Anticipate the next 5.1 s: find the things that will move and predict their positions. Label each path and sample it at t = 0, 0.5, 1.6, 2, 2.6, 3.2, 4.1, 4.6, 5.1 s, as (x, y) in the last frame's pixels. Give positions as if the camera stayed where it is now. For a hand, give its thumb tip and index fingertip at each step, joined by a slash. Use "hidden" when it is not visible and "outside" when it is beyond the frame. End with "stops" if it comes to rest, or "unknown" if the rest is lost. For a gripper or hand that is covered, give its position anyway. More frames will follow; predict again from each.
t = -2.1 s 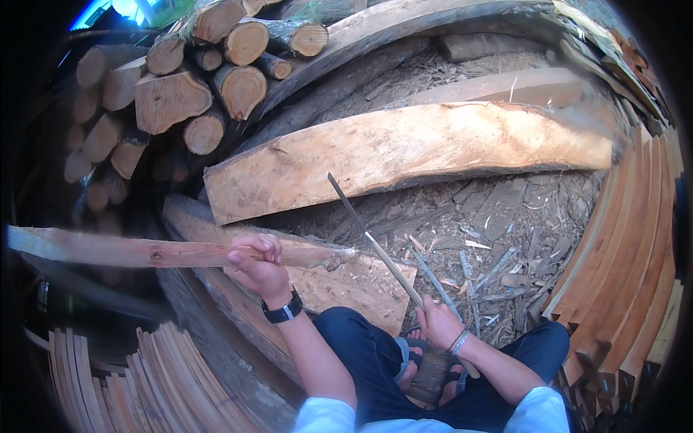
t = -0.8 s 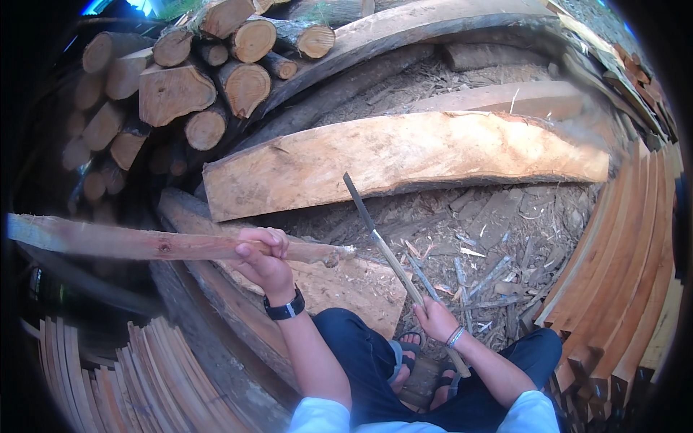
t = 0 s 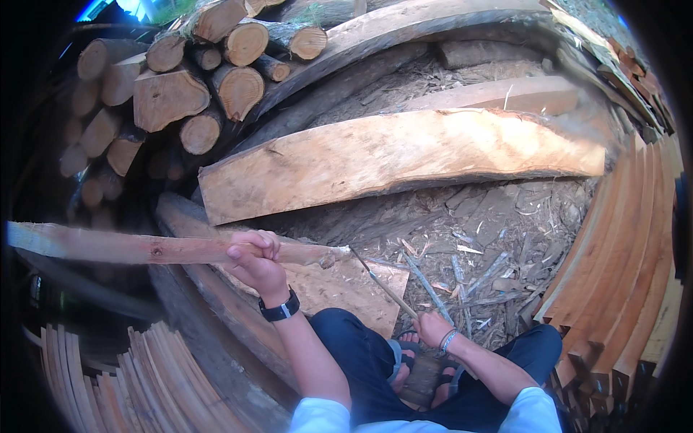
machete with long wooden handle: (394, 296) (404, 263) (394, 259) (397, 302) (398, 302) (389, 269) (395, 305) (395, 263) (393, 296)
left hand: (225, 253)/(262, 245) (223, 256)/(260, 246) (212, 262)/(247, 253) (213, 257)/(250, 251) (214, 256)/(250, 250) (211, 258)/(248, 249) (219, 255)/(256, 248) (216, 259)/(254, 252) (229, 247)/(265, 243)
right hand: (412, 322)/(421, 322) (418, 303)/(422, 305) (420, 303)/(425, 304) (413, 321)/(416, 322) (417, 324)/(424, 320) (410, 311)/(419, 307) (415, 332)/(423, 327) (412, 303)/(416, 310) (413, 322)/(421, 319)

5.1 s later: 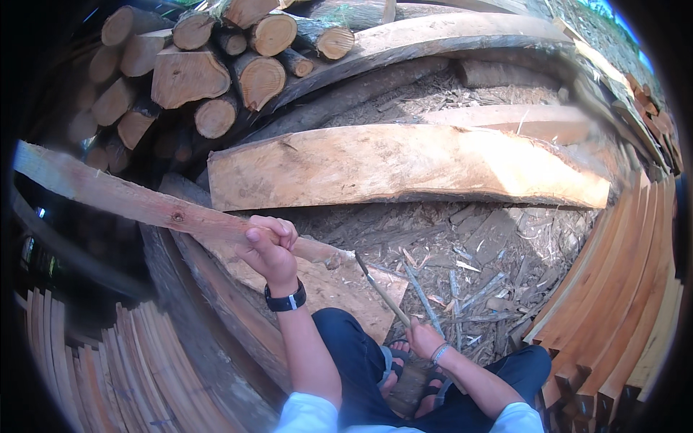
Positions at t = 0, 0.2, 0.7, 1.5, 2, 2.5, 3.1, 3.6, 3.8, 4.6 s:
long rough wooden slat: (201, 221) (205, 217) (210, 211) (235, 201) (189, 224) (170, 262) (178, 257) (180, 253) (186, 249) (187, 246)
machete with long wooden handle: (391, 303) (394, 306) (408, 276) (394, 310) (405, 274) (387, 300) (390, 300) (391, 301) (396, 300) (389, 307)
left hand: (245, 233)/(279, 234) (248, 232)/(281, 232) (253, 228)/(286, 229) (278, 224)/(306, 228) (229, 236)/(266, 235) (171, 261)/(206, 254) (171, 260)/(207, 256) (174, 253)/(211, 254) (180, 251)/(218, 250) (182, 245)/(220, 246)
right hand: (408, 330)/(416, 329) (411, 331)/(419, 330) (414, 315)/(421, 319) (407, 336)/(413, 336) (419, 315)/(422, 316) (407, 322)/(411, 329) (407, 319)/(410, 331) (403, 320)/(407, 332) (406, 320)/(410, 335) (399, 324)/(403, 336)

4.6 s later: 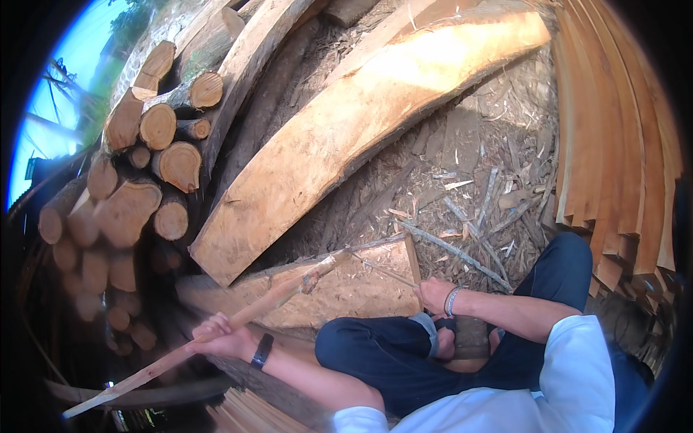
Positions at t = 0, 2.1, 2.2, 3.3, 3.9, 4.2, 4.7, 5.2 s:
long rough wooden slat: (188, 349) (169, 320) (168, 318) (169, 296) (175, 287) (173, 293) (169, 310) (168, 298)
machete with long wooden handle: (396, 277) (398, 278) (399, 281) (378, 252) (407, 273) (398, 278) (379, 247) (398, 264)
left hand: (184, 350)/(209, 333) (198, 309)/(218, 294) (199, 307)/(219, 292) (202, 293)/(224, 281) (206, 289)/(225, 279) (203, 292)/(223, 283) (198, 304)/(218, 293) (199, 294)/(217, 286)
right hand: (414, 288)/(428, 294) (421, 294)/(427, 290) (424, 296)/(429, 291) (418, 286)/(426, 276) (435, 291)/(439, 281) (425, 293)/(434, 293) (422, 285)/(431, 280) (422, 281)/(428, 288)

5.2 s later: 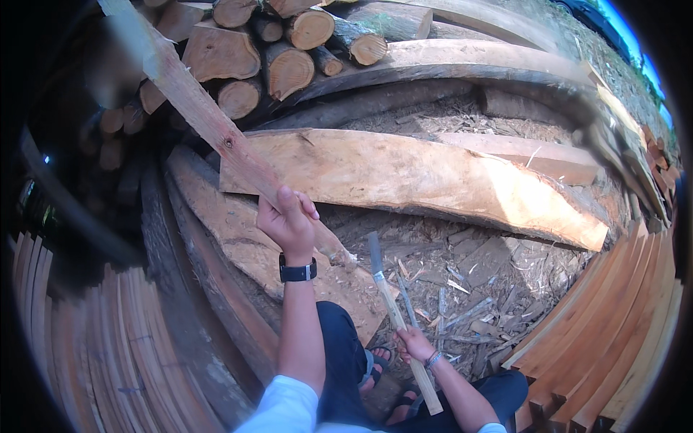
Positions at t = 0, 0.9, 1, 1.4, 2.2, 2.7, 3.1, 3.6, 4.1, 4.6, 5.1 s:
long rough wooden slat: (241, 157) (263, 150) (269, 146) (255, 150) (257, 151) (246, 157) (236, 160) (269, 148) (261, 152) (249, 153) (248, 153)
machete with long wooden handle: (391, 304) (387, 315) (387, 313) (398, 306) (402, 269) (382, 317) (385, 312) (403, 287) (389, 316) (403, 273) (387, 307)
left hand: (283, 187)/(293, 196) (300, 185)/(308, 191) (301, 180)/(310, 187) (293, 184)/(302, 191) (292, 186)/(302, 194) (282, 190)/(290, 197) (278, 189)/(291, 195) (303, 185)/(308, 191) (299, 184)/(310, 194) (292, 185)/(301, 193) (292, 186)/(300, 195)
right hand: (397, 330)/(396, 339) (401, 338)/(407, 337) (398, 339)/(403, 339) (407, 324)/(403, 332) (407, 320)/(409, 325) (393, 338)/(399, 346) (392, 336)/(392, 344) (406, 325)/(413, 325) (400, 340)/(407, 343) (415, 317)/(410, 327) (398, 333)/(399, 340)

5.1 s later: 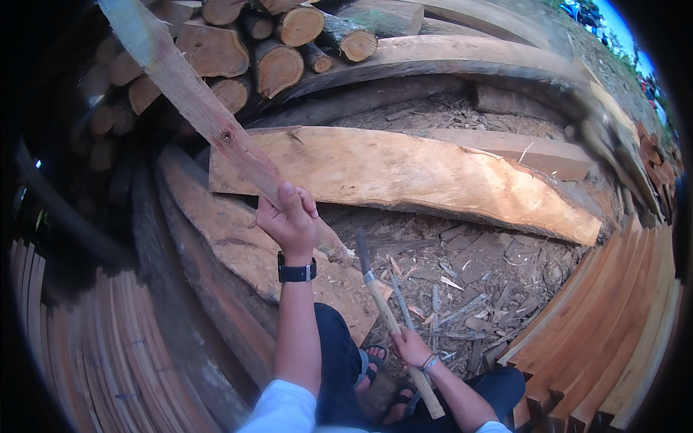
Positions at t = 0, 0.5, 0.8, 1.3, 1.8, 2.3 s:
long rough wooden slat: (239, 150) (238, 151) (230, 153) (166, 220) (161, 224) (174, 212)
machete with long wooden handle: (383, 306) (391, 289) (394, 278) (389, 279) (355, 301) (386, 288)
left hand: (285, 184)/(293, 193) (285, 183)/(294, 192) (280, 186)/(292, 195) (184, 225)/(213, 221) (171, 224)/(200, 220) (184, 214)/(218, 210)
right hand: (395, 333)/(396, 340) (401, 325)/(406, 327) (401, 325)/(406, 326) (403, 319)/(406, 325) (375, 333)/(386, 336) (396, 327)/(401, 323)

